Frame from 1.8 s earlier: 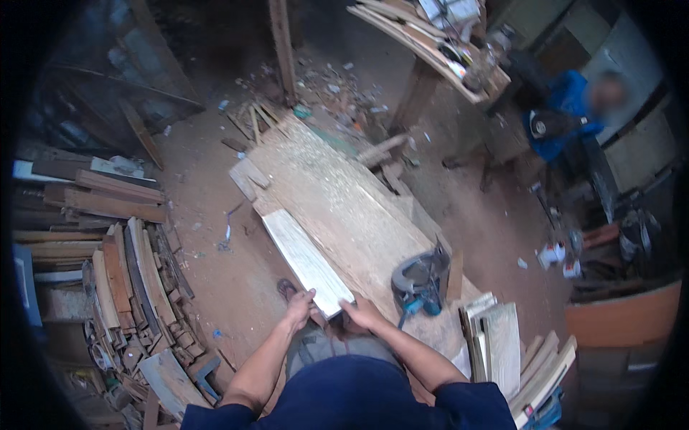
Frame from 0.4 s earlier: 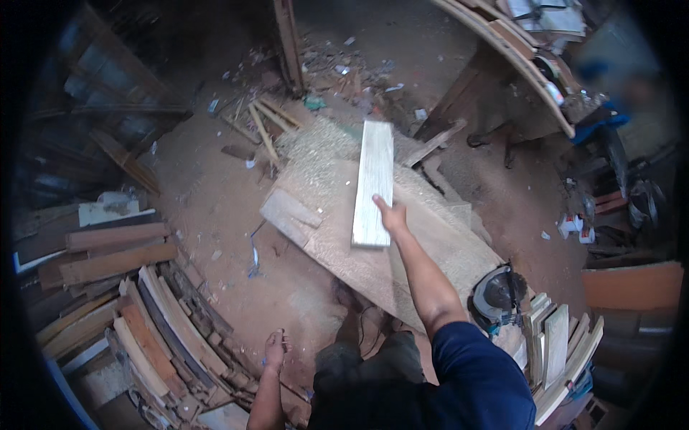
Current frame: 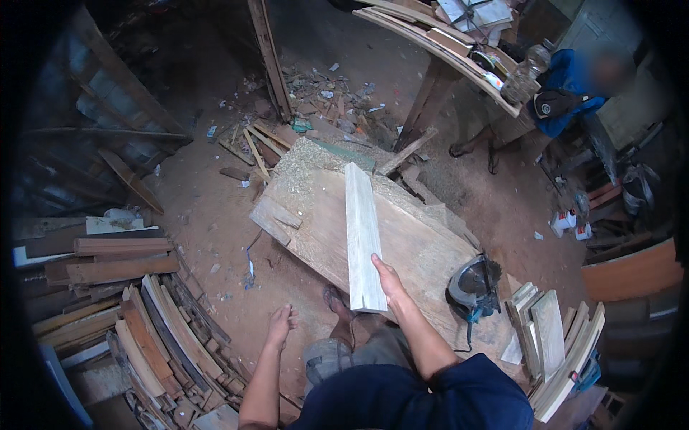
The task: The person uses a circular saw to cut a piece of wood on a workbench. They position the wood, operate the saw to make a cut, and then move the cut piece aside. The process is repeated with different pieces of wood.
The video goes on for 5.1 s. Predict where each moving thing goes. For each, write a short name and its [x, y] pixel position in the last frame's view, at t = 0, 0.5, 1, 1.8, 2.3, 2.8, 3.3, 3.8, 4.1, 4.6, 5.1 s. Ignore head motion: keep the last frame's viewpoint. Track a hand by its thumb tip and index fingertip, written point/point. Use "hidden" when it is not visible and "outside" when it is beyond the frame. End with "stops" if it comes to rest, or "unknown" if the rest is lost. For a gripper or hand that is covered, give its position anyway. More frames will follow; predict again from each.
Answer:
narrow pale wooden plank: [364, 236] [397, 304] [414, 320] [343, 412] outside outside outside stops
wide pale wood-grain plank: [548, 331] [548, 331] [548, 331] [548, 331] [548, 331] [548, 331] [548, 331] [543, 322] [544, 321] [498, 359] [411, 337]
left hand: [287, 307]/[292, 308] [392, 311]/[398, 307] [408, 320]/[417, 319] [351, 421]/[346, 415] outside outside outside [326, 424]/[320, 418] [353, 407]/[344, 398] [485, 362]/[475, 348] [373, 323]/[391, 314]
right hand: [373, 257]/[362, 262] [421, 303]/[405, 303] [439, 316]/[422, 318] [363, 416]/[362, 411] [346, 407]/[351, 402] [392, 395]/[395, 393] [434, 374]/[436, 366] [530, 342]/[553, 313] [536, 344]/[552, 315] [503, 368]/[514, 330] [446, 360]/[443, 337]

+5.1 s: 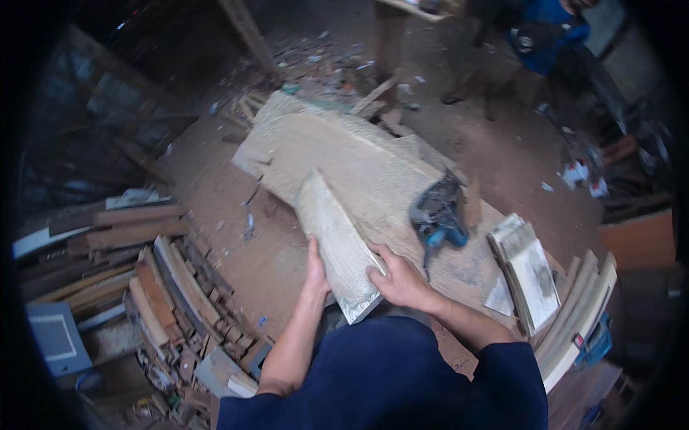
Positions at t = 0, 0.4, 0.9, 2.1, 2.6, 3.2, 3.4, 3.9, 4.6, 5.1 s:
wide pale wood-grain plank: [338, 245] [296, 214] [316, 214] [303, 204] [303, 204] [303, 204] [303, 204] [303, 204] [303, 204] [298, 198]
teal circular saw: [438, 215] [438, 215] [438, 215] [470, 194] [395, 271] [372, 265] [371, 262] [364, 255] [344, 244] [333, 237]
left hand: [314, 237]/[340, 235] [288, 222]/[315, 220] [309, 223]/[300, 222] [203, 369]/[230, 375] [342, 272]/[345, 273] [336, 267]/[338, 267] [336, 262]/[338, 262] [327, 255]/[328, 254] [314, 236]/[297, 232] [312, 226]/[295, 209]
right hand: [369, 272]/[372, 248] [307, 273]/[311, 242] [366, 237]/[369, 233] [446, 212]/[450, 205] [400, 292]/[401, 277] [369, 293]/[371, 274] [369, 286]/[369, 268] [360, 283]/[363, 265] [337, 268]/[342, 252] [321, 259]/[327, 245]

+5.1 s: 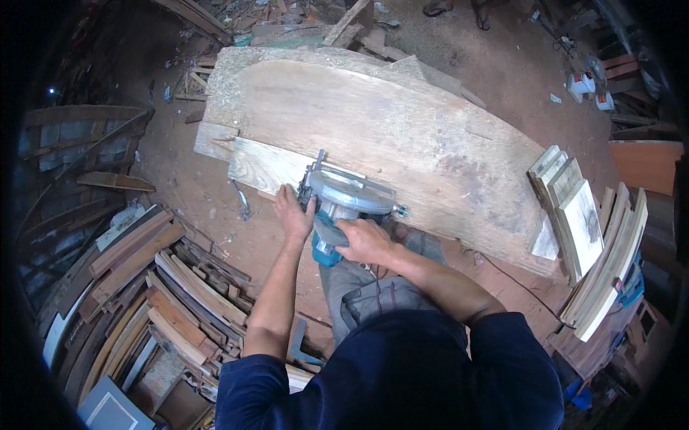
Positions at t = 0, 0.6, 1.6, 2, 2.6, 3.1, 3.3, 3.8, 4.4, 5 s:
wide pale wood-grain plank: [285, 172] [259, 165] [293, 179] [276, 167] [276, 167] [297, 180] [258, 159] [278, 257] [280, 275] [285, 297]
teal circular saw: [342, 206] [291, 194] [236, 169] [231, 166] [219, 161] [196, 165] [223, 181] [477, 162] [489, 164] [490, 173]
left hand: [313, 200]/[286, 185] [291, 189]/[268, 175] [253, 175]/[236, 166] [239, 172]/[230, 171] [227, 167]/[217, 160] [259, 214]/[274, 209] [309, 198]/[327, 197] [278, 242]/[295, 231] [273, 256]/[289, 246] [286, 298]/[302, 290]
right hand: [339, 248]/[340, 226] [307, 235]/[310, 211] [256, 213]/[260, 192] [240, 208]/[244, 189] [225, 200]/[229, 182] [250, 218]/[247, 192] [304, 232]/[297, 202] [502, 134]/[486, 98] [470, 190]/[469, 186] [353, 176]/[355, 154]

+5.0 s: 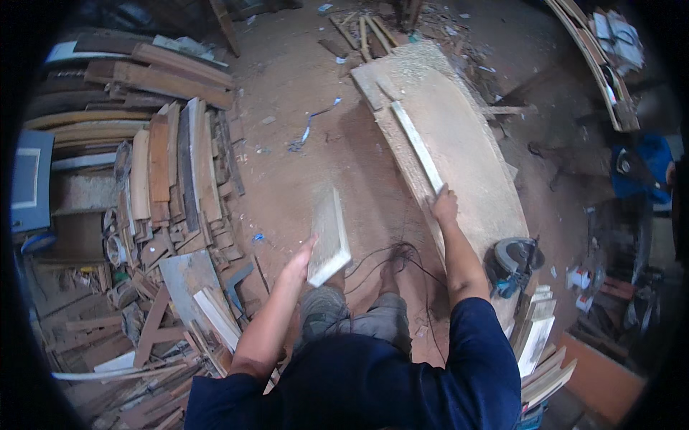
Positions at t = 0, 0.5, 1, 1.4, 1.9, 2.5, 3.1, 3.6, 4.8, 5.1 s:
wide pale wood-grain plank: [327, 233] [257, 296] [227, 309] [219, 320] [217, 312] [217, 312] [217, 312] [217, 312] hidden hidden
short white board with dark stain: [536, 344] [536, 344] [536, 344] [536, 344] [536, 344] [536, 344] [534, 343] [431, 225] [397, 147] [397, 147]
teal circular saw: [512, 264] [512, 264] [512, 264] [512, 264] [512, 264] [512, 264] [512, 264] [512, 264] [532, 249] [464, 242]
long thin wood strip: [418, 148] [378, 69] hidden hidden hidden hidden hidden hidden hidden hidden
left hand: [317, 235]/[329, 240] [252, 301]/[257, 299] [224, 319]/[221, 318] [214, 338]/[210, 340] [224, 281]/[228, 271] [287, 307]/[286, 306] [423, 315]/[417, 301] [424, 226]/[416, 219] [382, 164]/[377, 169] [402, 210]/[403, 218]
right hand: [438, 200]/[450, 189] [396, 111]/[408, 110] [387, 157]/[394, 150] [395, 207]/[398, 202] [406, 251]/[414, 243] [516, 321]/[528, 315] [529, 348]/[544, 333] [479, 281]/[486, 269] [535, 263]/[537, 262] [475, 269]/[477, 259]

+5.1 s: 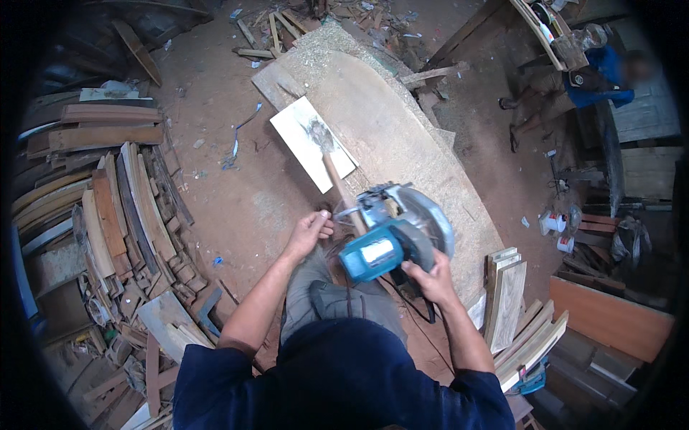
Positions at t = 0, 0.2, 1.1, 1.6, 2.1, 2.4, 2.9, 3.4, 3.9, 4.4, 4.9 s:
teal circular saw: [394, 232] [367, 239] [355, 208] [354, 206] [354, 207] [356, 206] [354, 206] [354, 206] [352, 203] [350, 202] [348, 200]
left hand: [323, 212]/[328, 218] [318, 220]/[323, 224] [318, 196]/[318, 197] [327, 193]/[317, 193] [329, 191]/[318, 193] [328, 191]/[318, 194] [327, 192]/[318, 194] [328, 192]/[317, 195] [327, 190]/[315, 193] [326, 188]/[314, 193] [323, 187]/[310, 191]
right hand: [404, 264]/[407, 251] [371, 265]/[374, 251] [352, 239]/[359, 220] [352, 238]/[357, 219] [352, 238]/[356, 219] [353, 237]/[356, 219] [351, 237]/[355, 220] [352, 236]/[356, 219] [349, 235]/[355, 215] stops

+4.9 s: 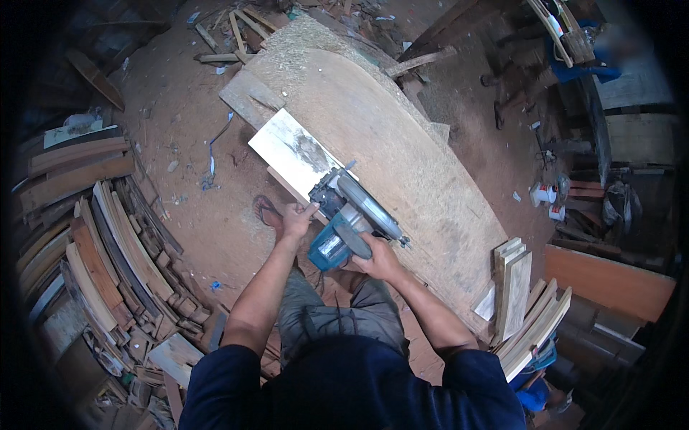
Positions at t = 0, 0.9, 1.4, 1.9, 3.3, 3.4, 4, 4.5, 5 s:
short white board with dark stain: [296, 157] [296, 157] [296, 157] [296, 157] [296, 157] [296, 157] [296, 157] [298, 163] [288, 200]
teal circular saw: [349, 217] [332, 202] [319, 191] [307, 178] [276, 150] [276, 150] [270, 146] [433, 197] [497, 215]
left hand: [317, 204]/[304, 209] [300, 188]/[291, 196] [286, 177]/[281, 184] [274, 166]/[264, 173] [246, 142]/[243, 147] [245, 142]/[242, 147] [234, 135]/[237, 142] [302, 174]/[297, 182] [270, 205]/[277, 202]
right hand: [354, 258]/[357, 236] [333, 242]/[336, 221] [317, 229]/[321, 206] [300, 214]/[305, 191] [260, 182]/[267, 160] [259, 182]/[266, 159] [255, 181]/[264, 154] [469, 223]/[461, 193] [463, 229]/[461, 224]

